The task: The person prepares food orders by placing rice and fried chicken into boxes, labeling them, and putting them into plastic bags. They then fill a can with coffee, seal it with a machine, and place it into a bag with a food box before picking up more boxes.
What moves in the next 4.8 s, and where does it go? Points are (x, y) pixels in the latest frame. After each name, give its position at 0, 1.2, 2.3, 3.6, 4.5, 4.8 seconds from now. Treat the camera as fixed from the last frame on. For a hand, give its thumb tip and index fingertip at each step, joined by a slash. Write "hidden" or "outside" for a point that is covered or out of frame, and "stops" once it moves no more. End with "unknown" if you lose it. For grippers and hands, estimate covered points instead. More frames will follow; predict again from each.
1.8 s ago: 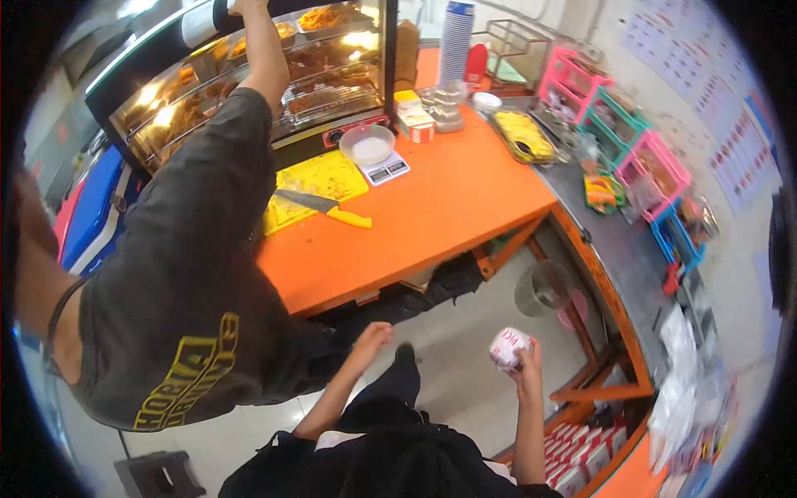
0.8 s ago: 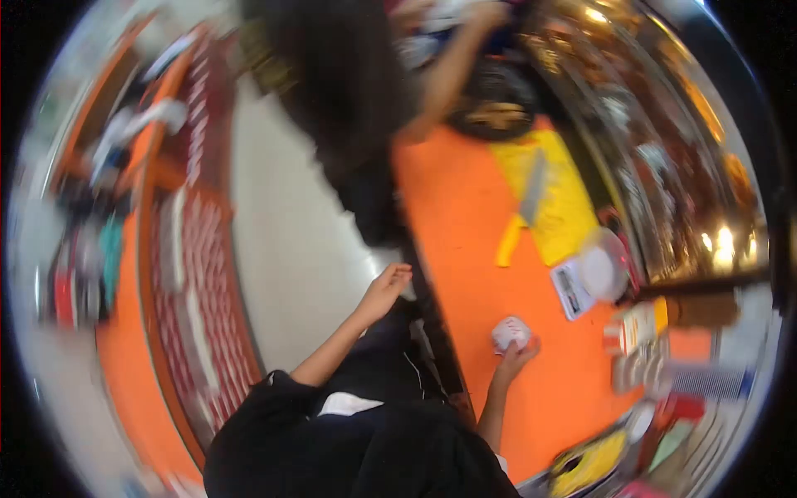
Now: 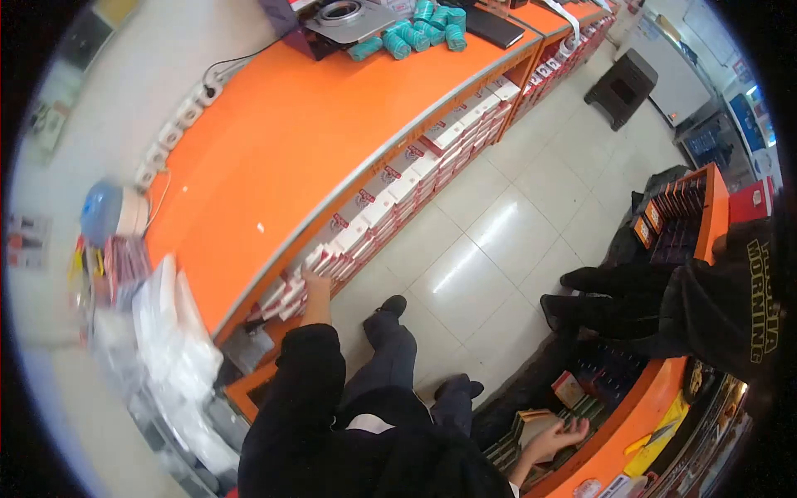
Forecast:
yellow-handled knife: (660, 435) (660, 435) (660, 435) (646, 465) (642, 473) (642, 473)
clear plastic glove: hidden hidden hidden (669, 430) (659, 449) (641, 456)
left hand: (306, 261)/(314, 254) outside outside (668, 422)/(671, 421) (658, 448)/(657, 447) (650, 449)/(648, 449)
right hand: (564, 422)/(588, 420) outside outside (627, 461)/(631, 468) (645, 457)/(643, 457) (639, 464)/(638, 461)

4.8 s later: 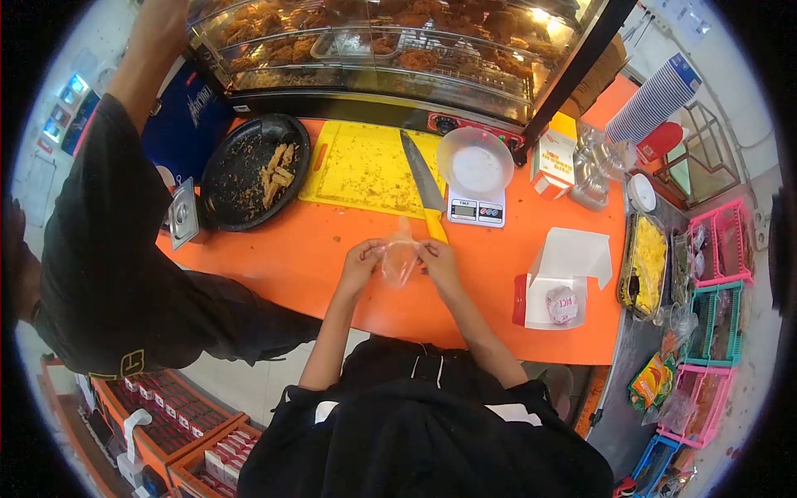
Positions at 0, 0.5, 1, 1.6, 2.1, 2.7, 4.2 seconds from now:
red and white takeaway box: (557, 293) (557, 293) (557, 293) (557, 293) (557, 293) (557, 293) (531, 290)
clear plastic glove: (400, 255) (433, 263) (484, 257) (569, 85) (552, 66) (509, 31) (559, 311)
food warmer sliding glass door: (455, 52) (455, 52) (455, 52) (469, 30) (461, 31) (313, 30) (313, 30)
round fried chicken piece: hidden hidden hidden hidden hidden (494, 23) (550, 294)
left hand: (383, 248)/(386, 247) (433, 296)/(435, 284) (477, 308)/(479, 303) (356, 287)/(345, 272) (319, 291)/(299, 294) (320, 292)/(303, 291) (486, 302)/(483, 270)
right hand: (413, 246)/(411, 248) (439, 268)/(427, 258) (530, 241)/(494, 209) (566, 59)/(569, 52) (547, 37)/(549, 36) (490, 16)/(501, 15) (547, 304)/(562, 280)

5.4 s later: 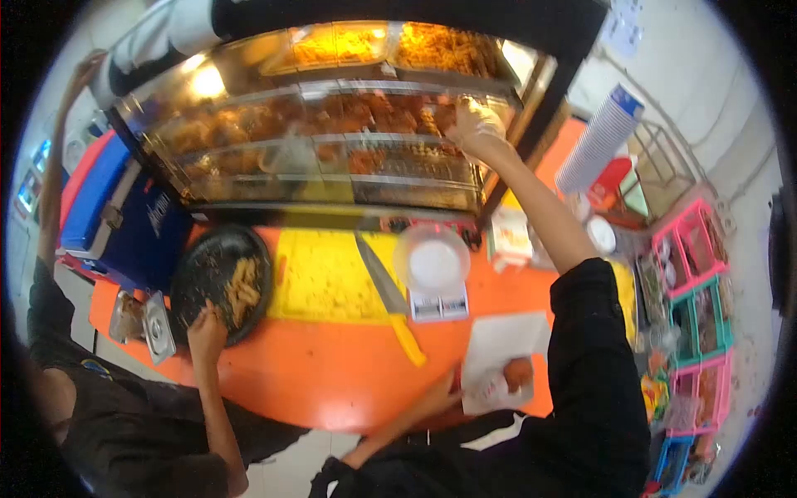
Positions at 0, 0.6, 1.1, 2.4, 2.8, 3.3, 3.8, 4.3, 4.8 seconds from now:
paper-wrapped rice ball: (489, 387) (496, 379) (498, 381) (553, 335) stops
red and white takeaway box: (501, 370) (503, 367) (499, 369) (514, 357) (556, 314) (563, 307) (556, 313) (554, 322) (554, 322)
clear plastic glove: (478, 128) (497, 411) (510, 400) (513, 406) (559, 364) (569, 357) (575, 357) (587, 360) (522, 347)
long fried chicken piece: (448, 121) (471, 381) (536, 331) stops
printed order receipt: hidden hidden hidden outside (632, 240) (580, 328) (525, 365) (539, 367) (539, 367)
left hand: (466, 390)/(459, 359) (458, 389)/(457, 367) (454, 387)/(454, 361) (386, 11)/outside (619, 280)/(627, 202) (584, 357)/(568, 321) (525, 379)/(526, 360) (541, 382)/(530, 369) (512, 404)/(494, 364)
right hand: (450, 127)/(452, 101) (476, 399)/(496, 378) (484, 395)/(498, 369) (497, 398)/(500, 395) (546, 354)/(548, 349) (556, 347)/(559, 347) (561, 349)/(562, 348) (573, 358)/(575, 346) (507, 324)/(537, 296)

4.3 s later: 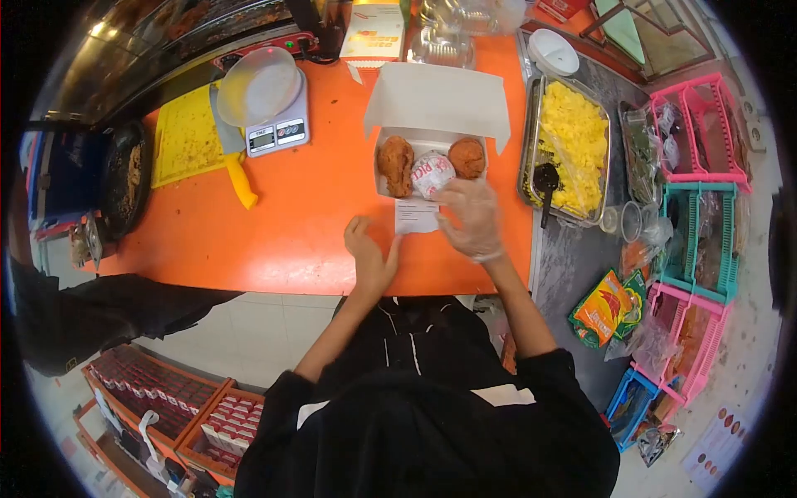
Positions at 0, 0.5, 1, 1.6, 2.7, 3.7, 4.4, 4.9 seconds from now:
paper-wrapped rice ball: (432, 174) (432, 174) (432, 174) (432, 174) (458, 293) (568, 408) stops
red and white takeaway box: (432, 147) (432, 147) (432, 147) (432, 147) (485, 277) (586, 412) stops
yellow-handled knife: (232, 146) (232, 146) (229, 141) (203, 161) hidden hidden hidden hidden
clear plastic glove: (471, 218) (252, 181) (154, 152) hidden hidden hidden hidden hidden
round fried chicken piece: (466, 157) (466, 157) (466, 157) (466, 157) (488, 306) (570, 422) stops
long fried chicken piece: (396, 164) (396, 164) (396, 164) (396, 164) (441, 256) (579, 388) stops
printed order receipt: (416, 217) (416, 217) (416, 217) (416, 217) (428, 313) (554, 414) stops
black pen: hidden hidden hidden hidden (551, 469) (541, 458) (566, 438) (565, 435)
left hand: (400, 238)/(376, 217) (227, 269)/(248, 207) (172, 146)/(155, 134) (199, 213)/(196, 191) (436, 313)/(441, 300) (558, 407)/(568, 402) stops
right hand: (444, 210)/(446, 189) (226, 150)/(264, 100) (215, 212)/(211, 186) (212, 194)/(207, 177) (475, 332)/(478, 324) (524, 455)/(524, 458) (559, 413)/(554, 414) (553, 411)/(548, 414)

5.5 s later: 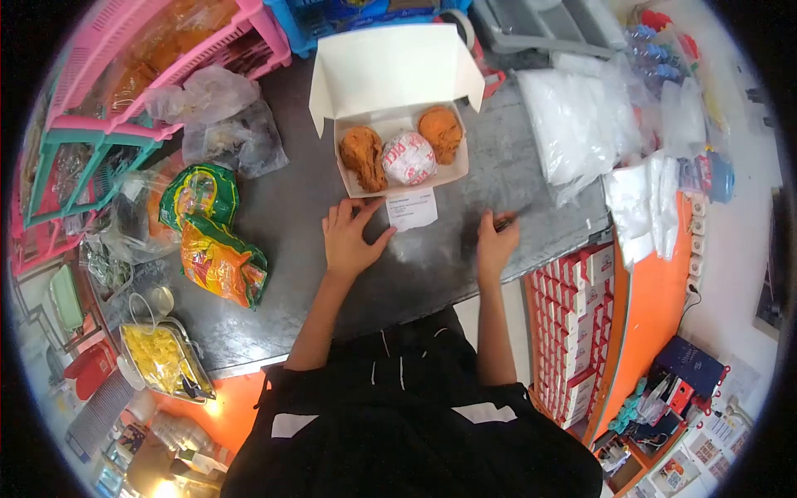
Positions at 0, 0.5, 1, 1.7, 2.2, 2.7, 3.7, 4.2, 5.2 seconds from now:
red and white takeaway box: (400, 131) (399, 136) (409, 168) (408, 175) (409, 176) (412, 177) (414, 179) (397, 168) (397, 163)
left hand: (388, 226)/(379, 204) (319, 133)/(316, 116) (340, 178)/(339, 147) (368, 212)/(349, 163) (363, 217)/(366, 179) (411, 172)/(412, 133) (374, 222)/(411, 173) (397, 230)/(412, 180) (417, 203)/(415, 178)
right hand: (486, 211)/(488, 220) (468, 112)/(472, 86) (476, 149)/(464, 130) (447, 223)/(439, 177) (446, 217)/(432, 194) (428, 199)/(423, 178) (439, 225)/(422, 197) (440, 202)/(419, 186) (484, 70)/(484, 71)

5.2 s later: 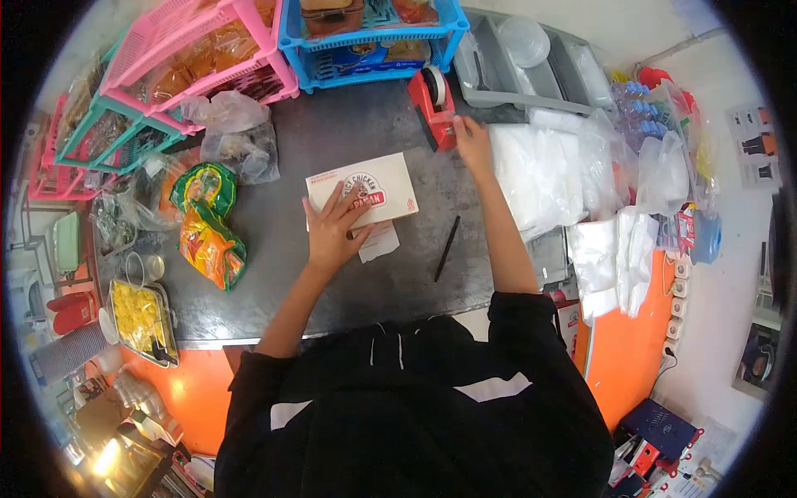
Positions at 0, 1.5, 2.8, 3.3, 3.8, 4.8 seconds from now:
red and white takeaway box: (362, 193) (364, 192) (368, 176) stops
printed order receipt: (379, 242) (379, 242) (357, 210) (335, 176) (336, 181) (379, 185)
left hand: (370, 227)/(370, 206) (380, 225)/(385, 213) (351, 220)/(336, 205) (336, 197)/(328, 172) (335, 203)/(327, 176) (549, 214)/(553, 185)
right hand: (454, 122)/(456, 123) (413, 244)/(436, 221) (467, 134)/(461, 133) (383, 141)/(389, 139) (335, 158)/(357, 152) (555, 193)/(553, 188)

